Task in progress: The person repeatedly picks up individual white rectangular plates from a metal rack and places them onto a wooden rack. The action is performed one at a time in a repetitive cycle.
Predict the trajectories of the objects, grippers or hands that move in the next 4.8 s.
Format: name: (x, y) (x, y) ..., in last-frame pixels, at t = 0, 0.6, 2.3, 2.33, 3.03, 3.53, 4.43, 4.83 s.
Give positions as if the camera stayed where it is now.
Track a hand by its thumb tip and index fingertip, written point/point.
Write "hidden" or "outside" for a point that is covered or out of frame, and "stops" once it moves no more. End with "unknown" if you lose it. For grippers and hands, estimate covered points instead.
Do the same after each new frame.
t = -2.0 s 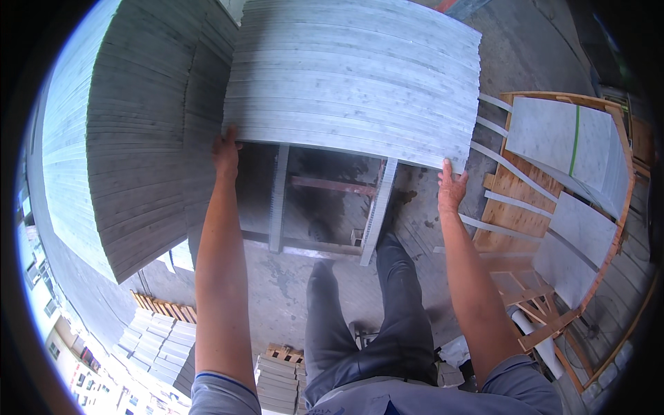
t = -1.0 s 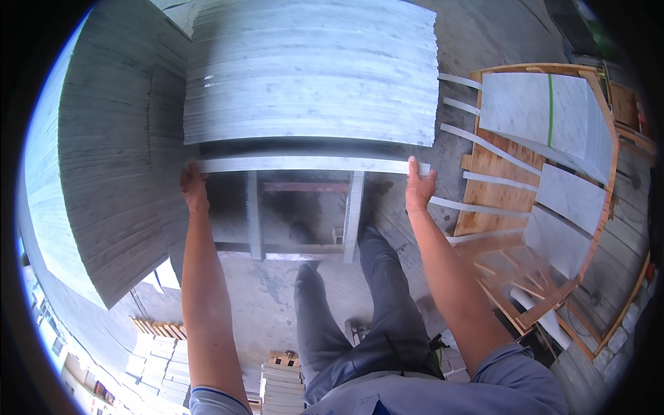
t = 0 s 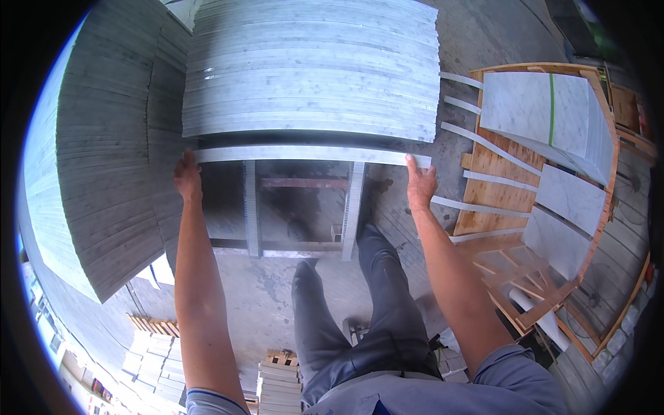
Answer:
white rectangular stone plate: (313, 153) (309, 162) (342, 308) (343, 309) (447, 278) (478, 251) (499, 217) (493, 210)
left hand: (189, 149)/(192, 160) (189, 159)/(196, 168) (233, 297)/(225, 297) (233, 298)/(222, 297) (342, 259)/(319, 263) (395, 188)/(372, 196) (458, 191)/(436, 200) (459, 200)/(441, 211)
right hand: (408, 158)/(420, 165) (417, 163)/(414, 167) (418, 311)/(418, 311) (418, 311)/(418, 310) (501, 285)/(497, 285) (522, 276)/(517, 277) (526, 224)/(521, 228) (517, 210)/(514, 213)

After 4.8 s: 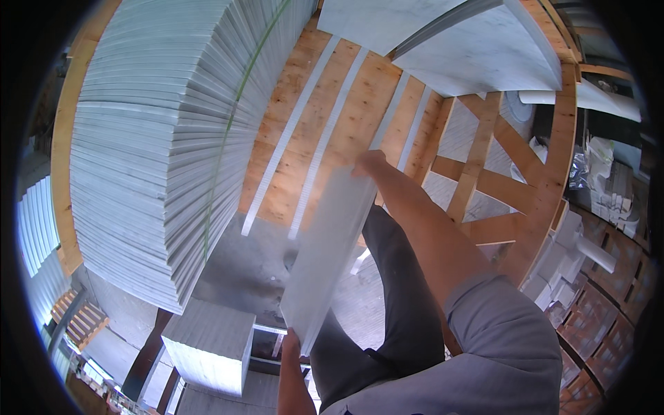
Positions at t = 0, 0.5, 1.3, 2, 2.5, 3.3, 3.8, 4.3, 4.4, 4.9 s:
white rectangular stone plate: (327, 254) (335, 246) (381, 232) (438, 163) (439, 158) (429, 136) (437, 87) (385, 38) (379, 37) (368, 30)
left hand: (289, 327)/(296, 334) (293, 328)/(300, 330) (291, 267)/(288, 271) (362, 218)/(370, 232) (370, 229)/(378, 238) (381, 196)/(385, 218) (357, 91)/(328, 115) (313, 17)/(282, 32) (305, 13)/(279, 26) (303, 1)/(278, 19)
right hand: (356, 176)/(364, 169) (370, 169)/(389, 165) (408, 232)/(402, 231) (470, 127)/(454, 134) (480, 149)/(481, 155) (448, 134)/(451, 141) (473, 115)/(468, 131) (428, 66)/(423, 82) (426, 63)/(420, 79) (417, 58)/(409, 57)

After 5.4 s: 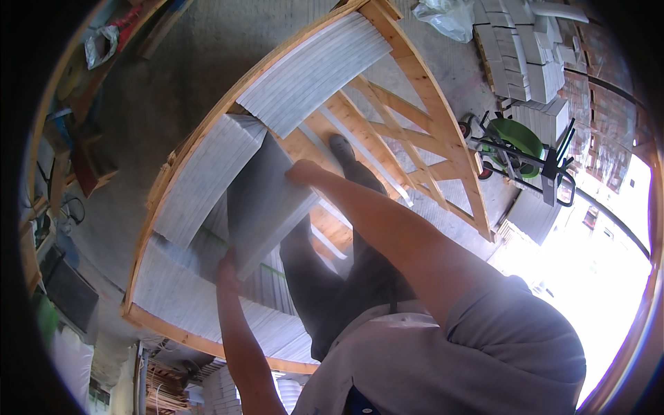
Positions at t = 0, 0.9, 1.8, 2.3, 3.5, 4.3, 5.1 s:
white rectangular stone plate: (267, 203) (234, 190) (266, 204) (262, 205) (243, 194) stops
left hand: (229, 248)/(239, 249) (184, 248)/(183, 246) (225, 219)/(227, 216) (228, 226)/(231, 221) (244, 222)/(254, 217) (334, 283)/(336, 279) (373, 285)/(371, 279)
right hand: (291, 179)/(295, 180) (303, 187)/(302, 186) (299, 131)/(295, 132) (303, 130)/(299, 131) (319, 151)/(316, 153) (466, 144)/(469, 127) (454, 146)/(459, 132)

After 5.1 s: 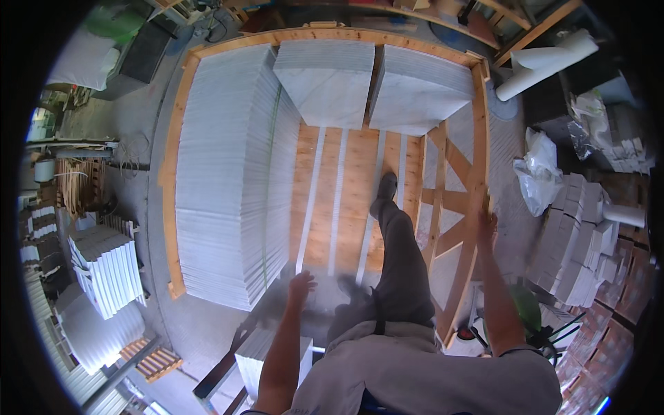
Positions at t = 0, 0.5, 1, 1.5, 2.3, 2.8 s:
left hand: (307, 275)/(310, 273) (296, 353)/(300, 357) (309, 351)/(314, 351) (349, 371)/(351, 369) (370, 383)/(375, 379) (346, 395)/(352, 391)
right hand: (476, 216)/(486, 212) (460, 272)/(466, 272) (462, 268)/(469, 266) (464, 252)/(473, 247) (443, 252)/(447, 246) (385, 300)/(386, 295)

